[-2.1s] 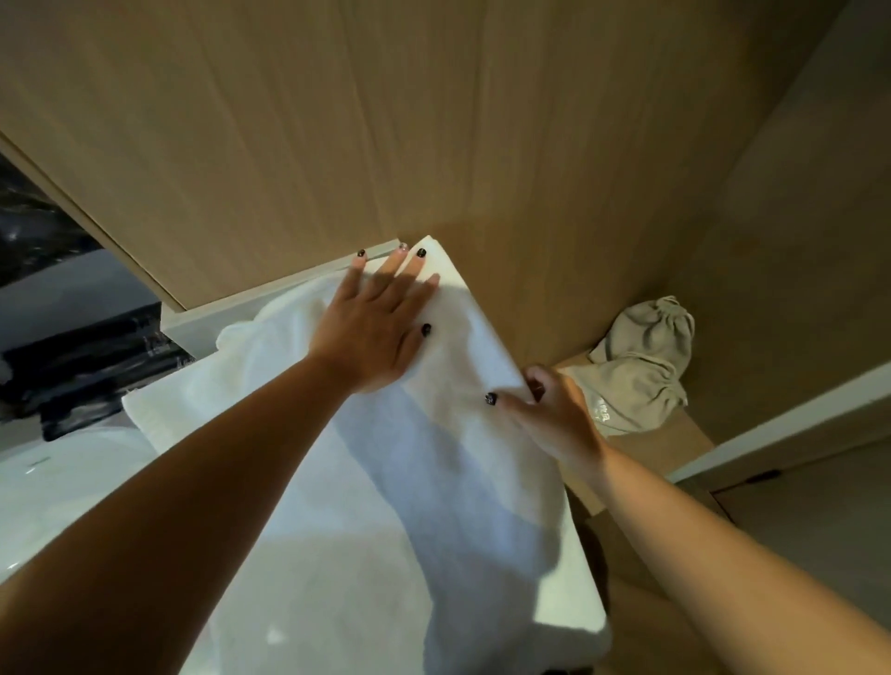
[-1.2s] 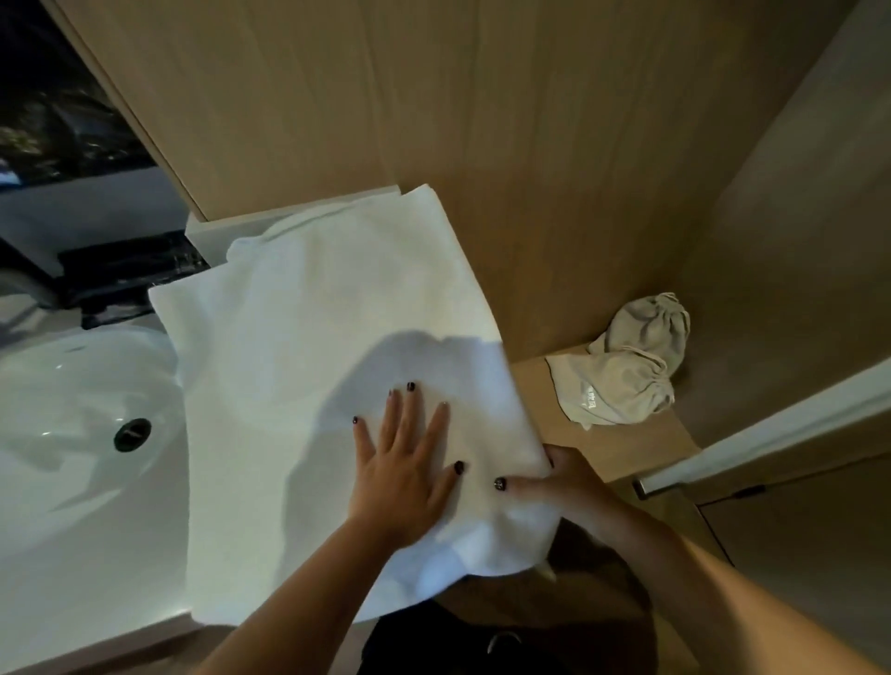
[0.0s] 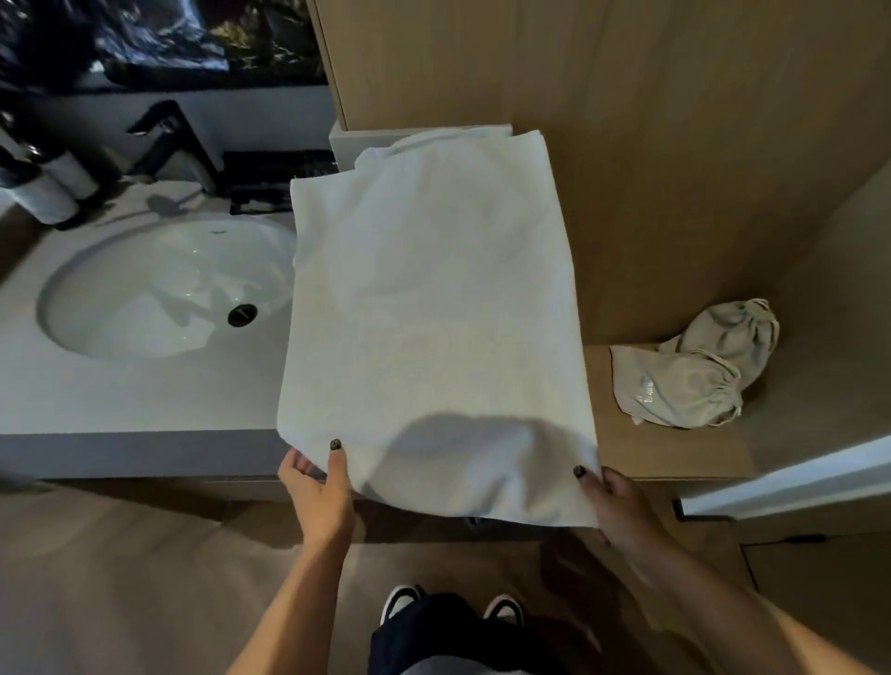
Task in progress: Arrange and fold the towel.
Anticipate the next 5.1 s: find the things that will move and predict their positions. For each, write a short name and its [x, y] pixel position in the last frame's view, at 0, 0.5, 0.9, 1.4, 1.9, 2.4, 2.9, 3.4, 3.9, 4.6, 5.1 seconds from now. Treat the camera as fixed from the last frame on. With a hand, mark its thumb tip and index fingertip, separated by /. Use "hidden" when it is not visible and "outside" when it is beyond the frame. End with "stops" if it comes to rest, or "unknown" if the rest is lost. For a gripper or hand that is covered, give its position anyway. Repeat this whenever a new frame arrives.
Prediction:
white towel: [434, 327] [426, 327] [416, 348] [384, 384] [335, 415] [303, 487] [368, 388] [393, 362] [395, 348] [409, 353] [398, 345]
left hand: [340, 448]/[305, 448] [324, 458]/[304, 456] [318, 476]/[303, 450] [249, 536]/[269, 527] [173, 535]/[172, 542] [117, 435]/[79, 414] [217, 311]/[205, 307] [247, 297]/[258, 281] [272, 272]/[269, 273] [309, 274]/[296, 278] [290, 260]/[277, 269]
right hand: [580, 468]/[569, 482] [579, 479]/[567, 496] [594, 488]/[593, 494] [600, 541]/[564, 526] [588, 521]/[575, 521] [594, 460]/[592, 416] [548, 350]/[530, 316] [538, 314]/[532, 295] [534, 265]/[534, 266] [525, 268]/[541, 264] [522, 263]/[519, 269]

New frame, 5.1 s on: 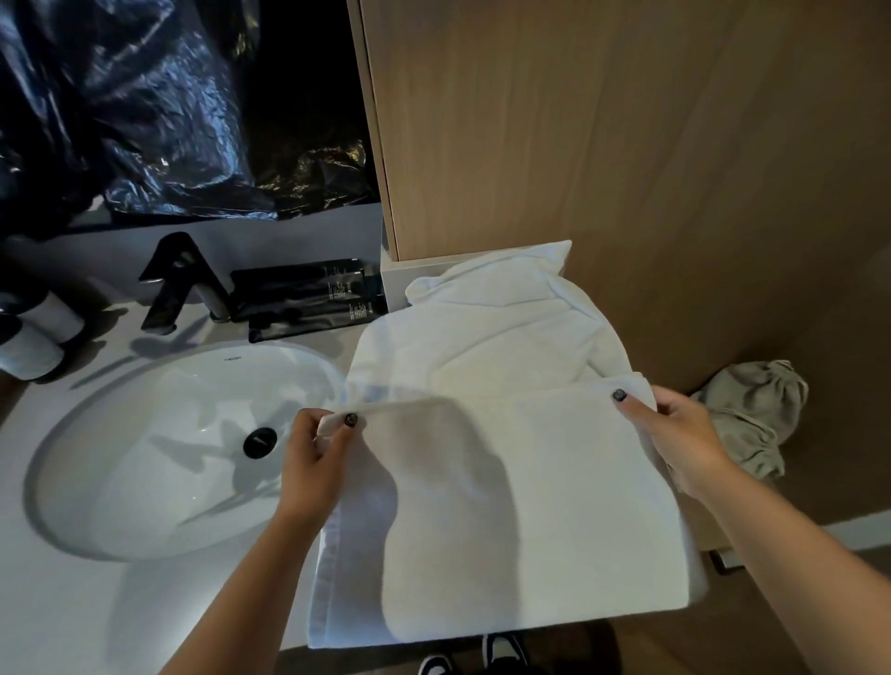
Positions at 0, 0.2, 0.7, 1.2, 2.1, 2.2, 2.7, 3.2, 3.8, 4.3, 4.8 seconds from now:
white towel: [501, 508] [496, 522] [466, 580] outside [442, 543] [432, 545] [440, 537] [442, 541] [449, 548] stops
left hand: [357, 416]/[343, 428] [333, 426]/[322, 435] [269, 450]/[261, 463] [236, 592]/[228, 594] [331, 466]/[303, 424] [379, 495]/[371, 447] [378, 508]/[351, 451] [378, 544]/[356, 476] [332, 585]/[300, 520] [334, 645]/outside [354, 648]/[358, 655]
right hand: [617, 394]/[613, 400] [644, 399]/[636, 402] [703, 436]/[678, 459] [702, 516]/[726, 577] [511, 437]/[495, 391] [449, 488]/[431, 448] [485, 495]/[491, 435] [487, 509]/[487, 457] [531, 540]/[545, 469] [499, 673]/[526, 633] [477, 617]/[490, 604]

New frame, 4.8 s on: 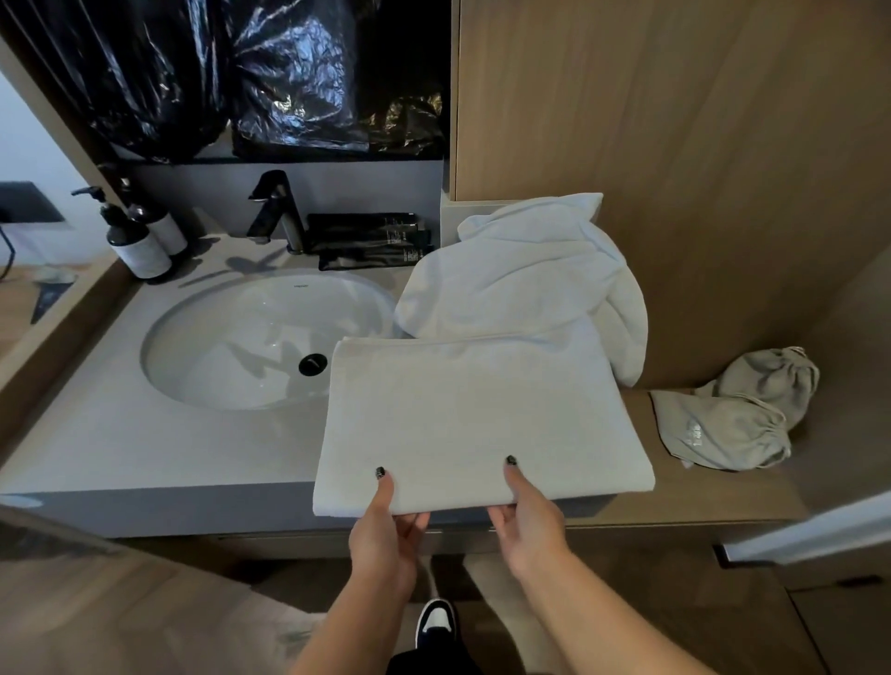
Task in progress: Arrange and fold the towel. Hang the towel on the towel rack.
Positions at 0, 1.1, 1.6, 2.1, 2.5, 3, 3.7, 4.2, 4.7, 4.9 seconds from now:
white towel: [476, 418] [480, 422] [500, 432] [553, 447] [710, 433] outside hidden hidden hidden hidden
left hand: [398, 475]/[399, 484] [431, 416]/[413, 375] [477, 386]/[464, 361] [556, 382]/[544, 383] [651, 383]/[656, 379] outside unknown
right hand: [496, 469]/[506, 470] [553, 465]/[561, 456] [589, 459]/[602, 448] [655, 482]/[664, 476] [830, 426]/[848, 402] outside unknown

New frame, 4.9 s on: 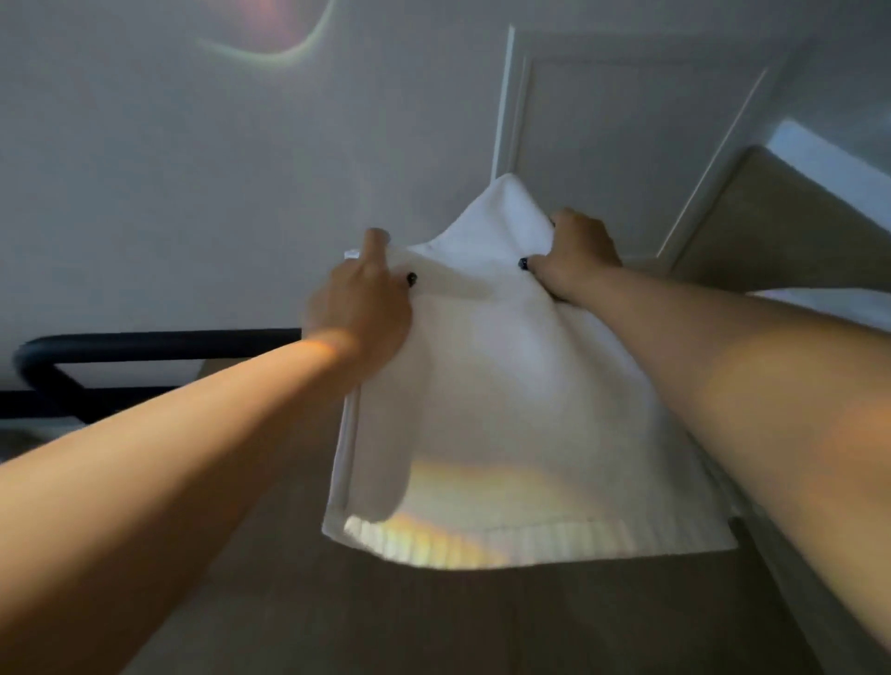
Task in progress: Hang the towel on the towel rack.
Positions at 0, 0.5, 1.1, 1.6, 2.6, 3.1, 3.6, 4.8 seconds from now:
white towel: [508, 397] [529, 419] [510, 410] [461, 414] [495, 399] [477, 410] [488, 403] [512, 412]
left hand: [398, 273]/[384, 238] [461, 310]/[407, 343] [336, 427]/[334, 419] [407, 467]/[420, 449] [394, 453]/[392, 441] [394, 422]/[311, 310] [466, 282]/[426, 308] [420, 337]/[396, 300]
right hand: [522, 262]/[552, 235] [472, 280]/[515, 300] [431, 303]/[472, 317] [500, 487]/[411, 402] [577, 521]/[523, 398] [550, 559]/[522, 422] [491, 285]/[524, 310] [516, 326]/[524, 312]

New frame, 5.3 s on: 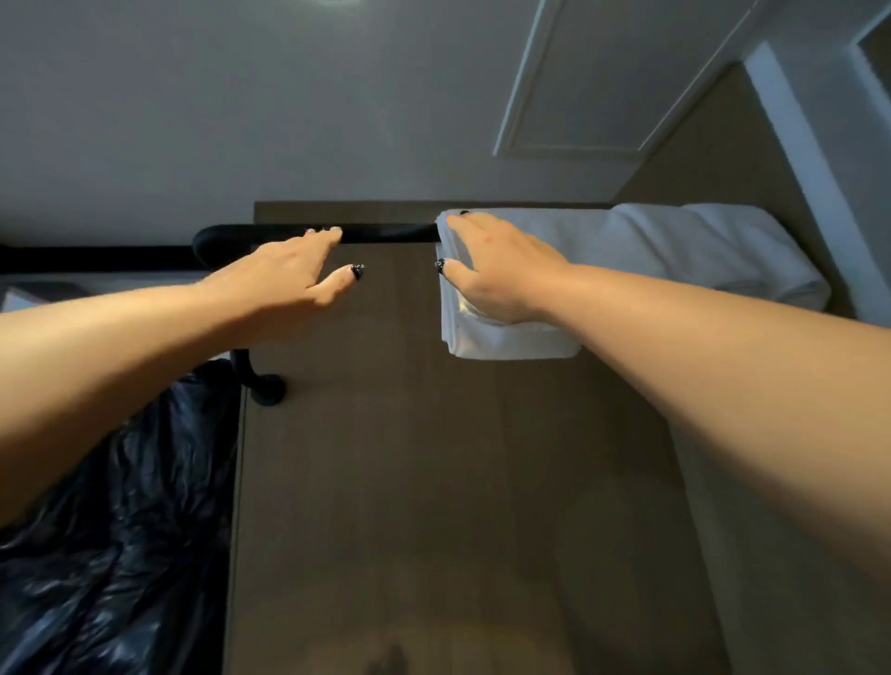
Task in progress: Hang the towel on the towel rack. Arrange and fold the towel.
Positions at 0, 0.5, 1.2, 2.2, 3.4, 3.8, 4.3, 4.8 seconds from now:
left hand: [353, 268]/[337, 221] [255, 459]/[243, 398] outside outside outside outside outside outside
right hand: [444, 256]/[452, 224] [342, 478]/[355, 406] outside/[341, 663] outside [311, 620]/[309, 622] [328, 650]/[313, 640] outside outside

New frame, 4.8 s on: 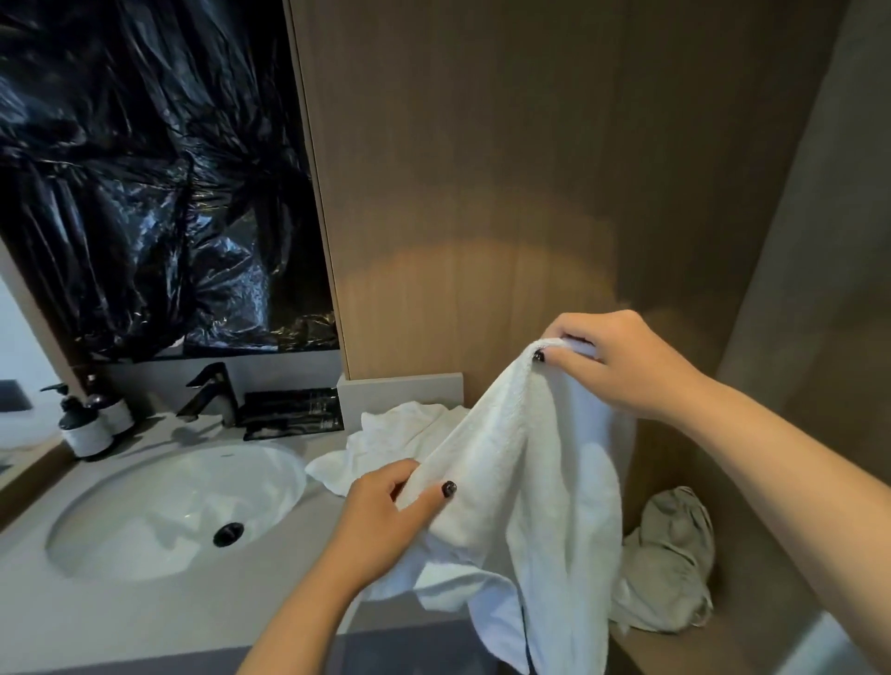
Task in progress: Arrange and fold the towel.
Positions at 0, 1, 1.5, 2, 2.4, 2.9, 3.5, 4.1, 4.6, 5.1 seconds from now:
white towel: [522, 501] outside outside outside outside [446, 649] outside outside outside outside
left hand: [447, 484]/[428, 508] [245, 586]/[244, 531] [318, 561]/[305, 573] [408, 568]/[408, 520] [417, 579]/[417, 593] [337, 539]/[345, 543] [397, 584]/[381, 534] [365, 588]/[379, 567] [317, 618]/[336, 587] [341, 604]/[346, 588]
right hand: [538, 349]/[536, 355] [345, 572]/[326, 573] [387, 581]/[396, 574] [449, 558]/[450, 544] [450, 593]/[455, 575] [557, 549]/[575, 578] [536, 564]/[511, 553] [434, 633]/[429, 626] [396, 614]/[423, 627] [360, 614]/[351, 610]

